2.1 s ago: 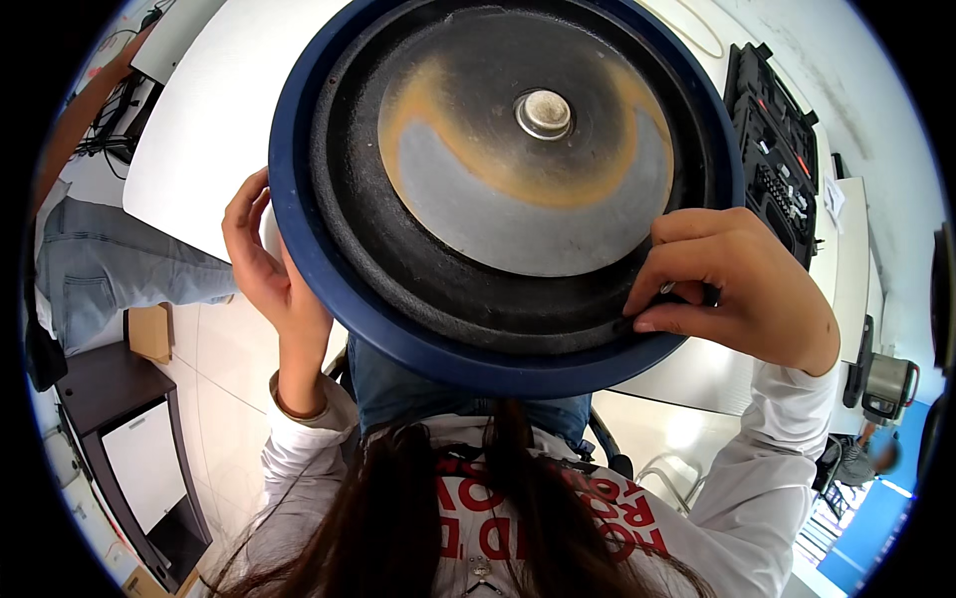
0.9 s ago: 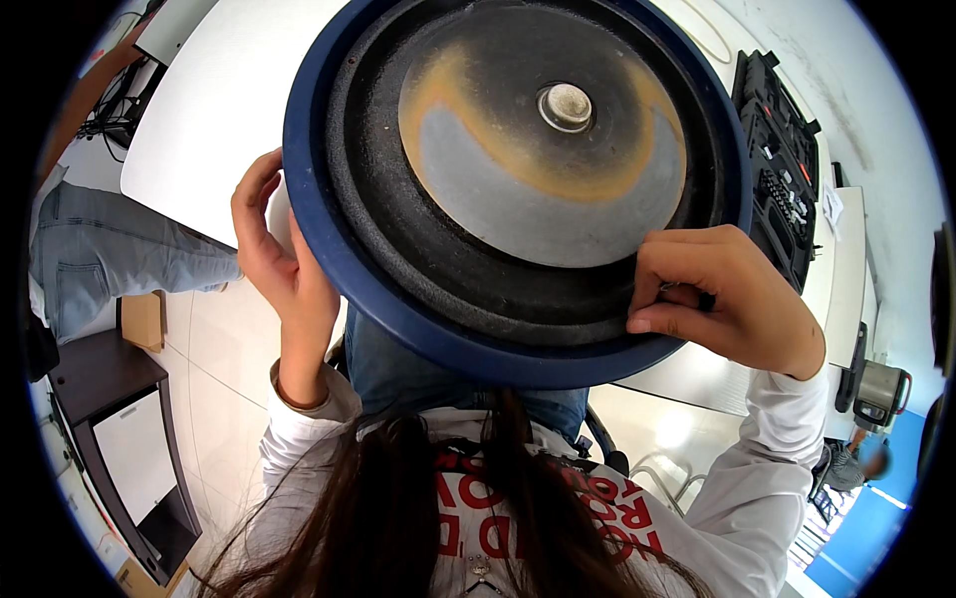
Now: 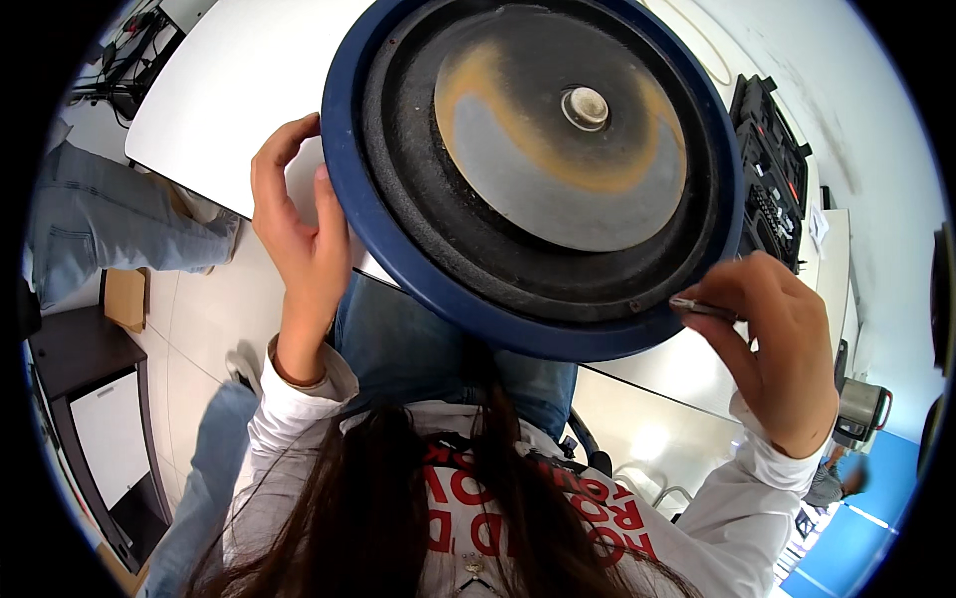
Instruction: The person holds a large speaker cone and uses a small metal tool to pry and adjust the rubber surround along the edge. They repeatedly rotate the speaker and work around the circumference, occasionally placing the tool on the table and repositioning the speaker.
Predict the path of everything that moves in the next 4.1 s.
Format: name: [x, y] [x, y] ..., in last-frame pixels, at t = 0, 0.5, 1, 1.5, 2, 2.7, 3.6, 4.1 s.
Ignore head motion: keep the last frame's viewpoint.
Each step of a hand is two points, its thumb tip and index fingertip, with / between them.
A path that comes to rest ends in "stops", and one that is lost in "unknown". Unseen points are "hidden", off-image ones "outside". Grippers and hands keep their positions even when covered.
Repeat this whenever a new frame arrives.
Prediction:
round blue-rimmed appliance with metal plate: [541, 149] [540, 150] [538, 151] [538, 151] [537, 151] [538, 152] [534, 163] [523, 157]
small metal screwdriver bit: [702, 308] [649, 304] [648, 301] [649, 308] [653, 310] [651, 305] [652, 308] hidden
right hand: [697, 327]/[698, 289] [672, 328]/[676, 305] [678, 326]/[675, 301] [688, 339]/[679, 304] [690, 335]/[693, 318] [658, 318]/[703, 318] [698, 322]/[686, 310] [661, 320]/[696, 322]

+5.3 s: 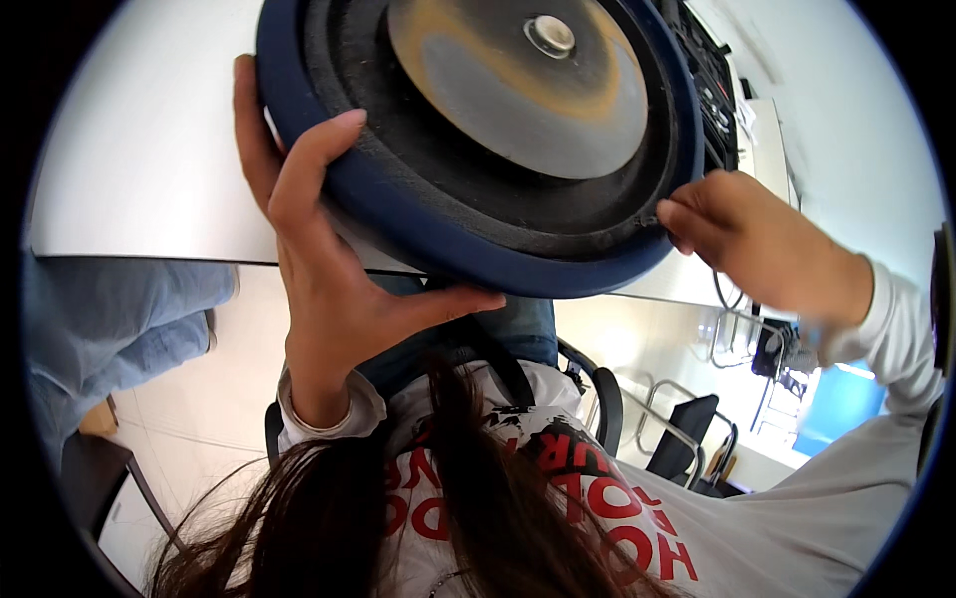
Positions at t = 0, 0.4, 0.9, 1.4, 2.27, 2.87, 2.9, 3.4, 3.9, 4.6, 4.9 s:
round blue-rimmed appliance with metal plate: [493, 93] [498, 86] [493, 88] [489, 90] [481, 92] [476, 93] [481, 96] [462, 93] [449, 87] [468, 79] [483, 76]
small metal screwdriver bit: [654, 221] [676, 218] [656, 220] hidden hidden [661, 223] [660, 223] [657, 225] [662, 230] [672, 245] [666, 241]
right hand: [657, 212]/[689, 239] [678, 234]/[698, 221] [684, 231]/[700, 222] [671, 224]/[685, 194] [665, 207]/[684, 244] [696, 239]/[694, 215] [695, 235]/[692, 213] [676, 237]/[694, 229] [668, 253]/[692, 257] [703, 254]/[706, 229] [694, 255]/[701, 229]

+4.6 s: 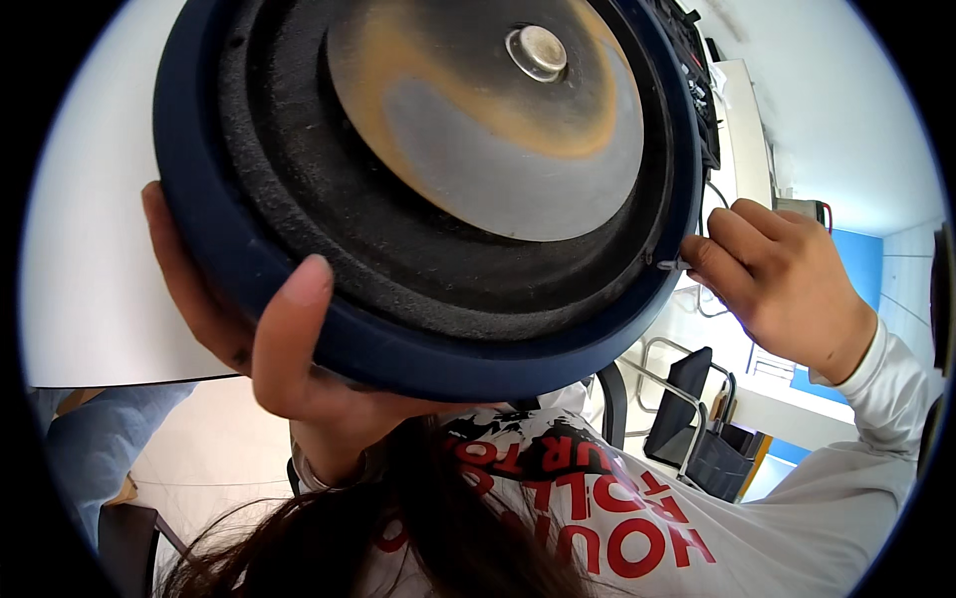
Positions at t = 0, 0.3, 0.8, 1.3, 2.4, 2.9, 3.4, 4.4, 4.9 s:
round blue-rimmed appliance with metal plate: [448, 142] [482, 140] [503, 150] [461, 147] [423, 117] [456, 92] [398, 78] [525, 87] [551, 97]
left hand: [505, 353]/[274, 280] [513, 337]/[276, 291] [528, 338]/[350, 306] [516, 363]/[354, 320] [460, 355]/[338, 286] [468, 353]/[310, 295] [481, 367]/[249, 333] [474, 317]/[330, 182] [452, 311]/[253, 170]
right hand: [706, 271]/[711, 250] [697, 272]/[705, 247] [706, 276]/[712, 251] [692, 291]/[718, 282] [696, 293]/[707, 274] [719, 267]/[740, 267] [682, 289]/[715, 315] [654, 238]/[661, 221] [636, 213]/[643, 165]

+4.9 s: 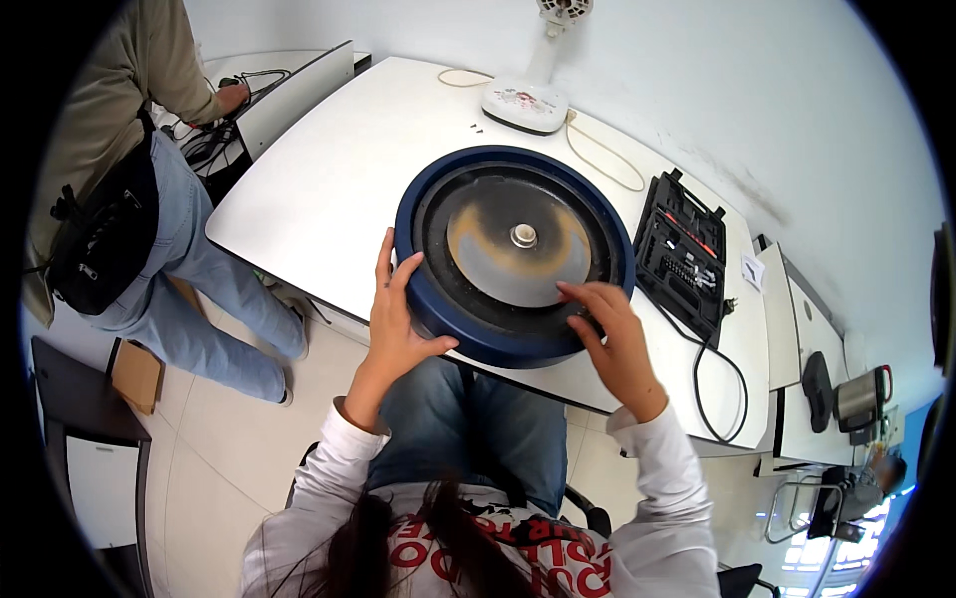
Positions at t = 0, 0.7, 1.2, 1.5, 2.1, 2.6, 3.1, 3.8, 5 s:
small metal screwdriver bit: hidden hidden [602, 332] [601, 328] [608, 336] [654, 338] [642, 363] [628, 370] [622, 369]
left hand: [467, 342]/[417, 249] [462, 366]/[408, 256] unknown
right hand: [574, 319]/[564, 285] [588, 341]/[580, 334] [587, 343]/[581, 332] [584, 342]/[579, 329] [591, 335]/[593, 330] [657, 330]/[657, 326] [665, 350]/[651, 340] [645, 349]/[628, 344] [639, 354]/[624, 355]

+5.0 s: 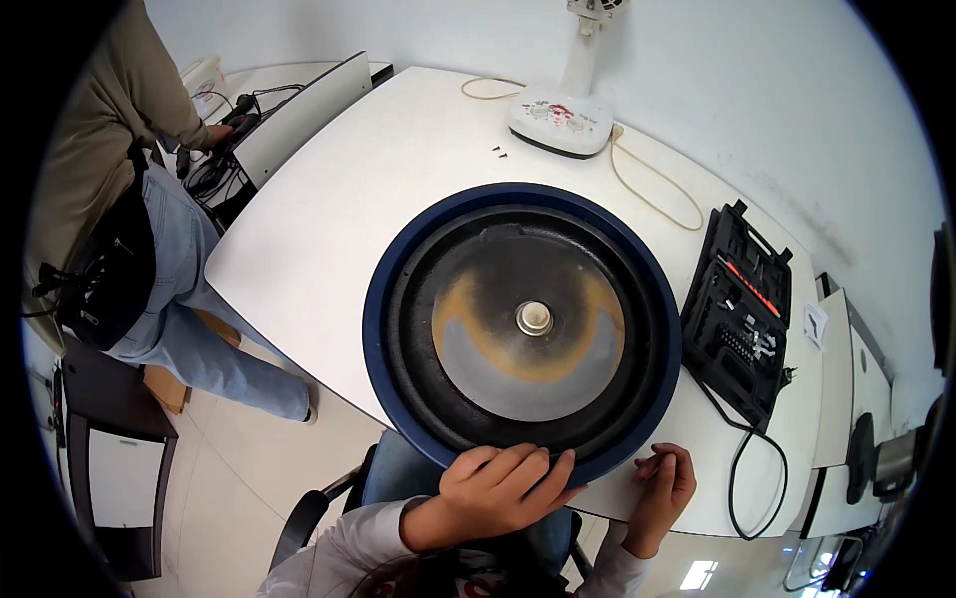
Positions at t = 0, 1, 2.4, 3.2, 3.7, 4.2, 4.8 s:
small black screw: [496, 148] [496, 148] [496, 148] hidden hidden [410, 264] hidden
left hand: [574, 480]/[565, 454] [506, 459]/[500, 428] [468, 142]/[468, 141] [494, 148]/[492, 145] [376, 189]/[381, 174] [407, 270]/[409, 258] [402, 267]/[413, 261]

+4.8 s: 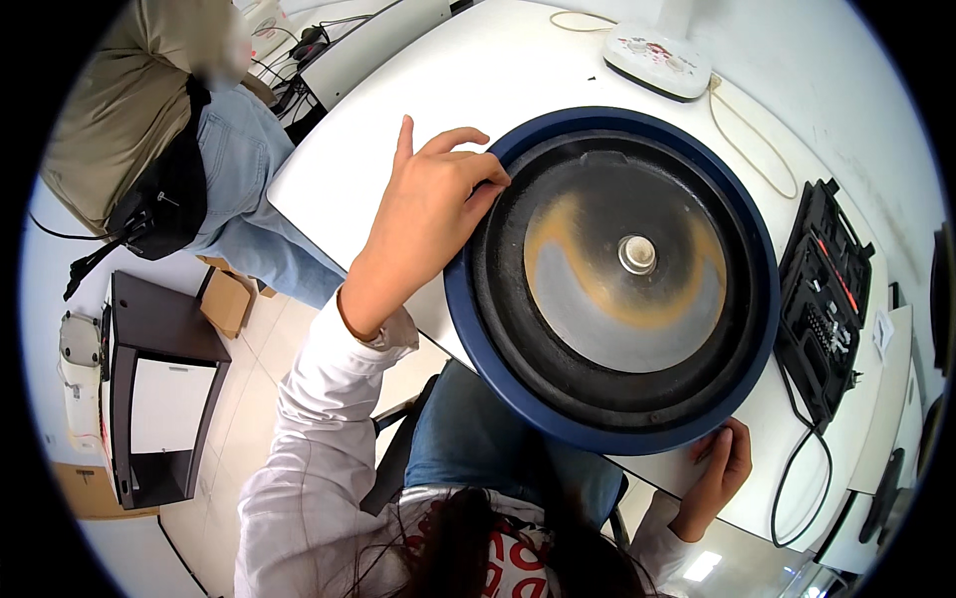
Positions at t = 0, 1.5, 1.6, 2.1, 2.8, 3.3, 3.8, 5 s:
small metal screwdriver bit: hidden [696, 452] [695, 451] [696, 452] [731, 443] [530, 163] [523, 167] hidden
left hand: [490, 187]/[502, 181] [486, 191]/[499, 178] [487, 191]/[497, 179] [484, 193]/[492, 180] [467, 200]/[490, 158] [482, 204]/[498, 160] [487, 209]/[497, 165] [477, 211]/[491, 167]
right hand: [727, 427]/[714, 419] [720, 430]/[705, 421] [720, 428]/[706, 419] [719, 428]/[705, 420] [740, 435]/[741, 430] [563, 161]/[555, 147] [548, 153]/[541, 143] [504, 154]/[528, 148]

